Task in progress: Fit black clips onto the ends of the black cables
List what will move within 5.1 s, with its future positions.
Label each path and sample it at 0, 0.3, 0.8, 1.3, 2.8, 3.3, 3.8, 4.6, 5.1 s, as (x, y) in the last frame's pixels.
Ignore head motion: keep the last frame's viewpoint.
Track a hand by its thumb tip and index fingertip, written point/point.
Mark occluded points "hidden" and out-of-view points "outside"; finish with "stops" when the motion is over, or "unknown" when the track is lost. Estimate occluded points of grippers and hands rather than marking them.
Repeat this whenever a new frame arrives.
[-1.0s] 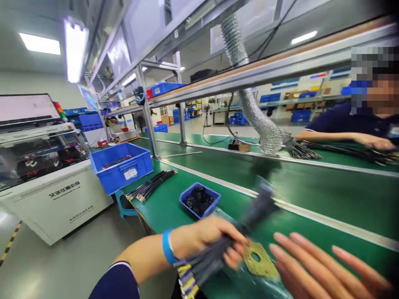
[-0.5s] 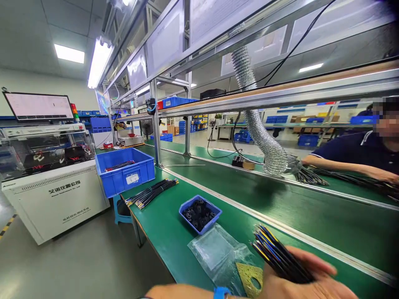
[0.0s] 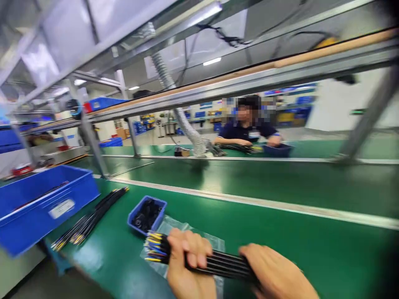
bundle of black cables: (221, 263) (220, 260) (218, 261) (220, 256) (226, 260) (253, 272) (275, 281) (252, 260) outside
left hand: (176, 241)/(192, 257) (179, 243)/(188, 256) (172, 238)/(180, 250) (162, 229)/(169, 241) (225, 246)/(212, 224) unknown
right hand: (254, 273)/(240, 264) (241, 256)/(235, 261) (244, 266)/(233, 265) (257, 271)/(248, 256) unknown

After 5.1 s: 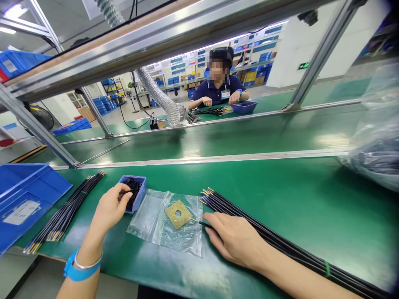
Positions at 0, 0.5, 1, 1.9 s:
single black cable: (209, 226) (211, 227) (216, 229) (224, 231)
small black clip: hidden (182, 199) (185, 208) (193, 209)
left hand: (134, 193)/(133, 193) (182, 201)/(186, 196) (182, 208)/(186, 205) (192, 211)/(189, 214)

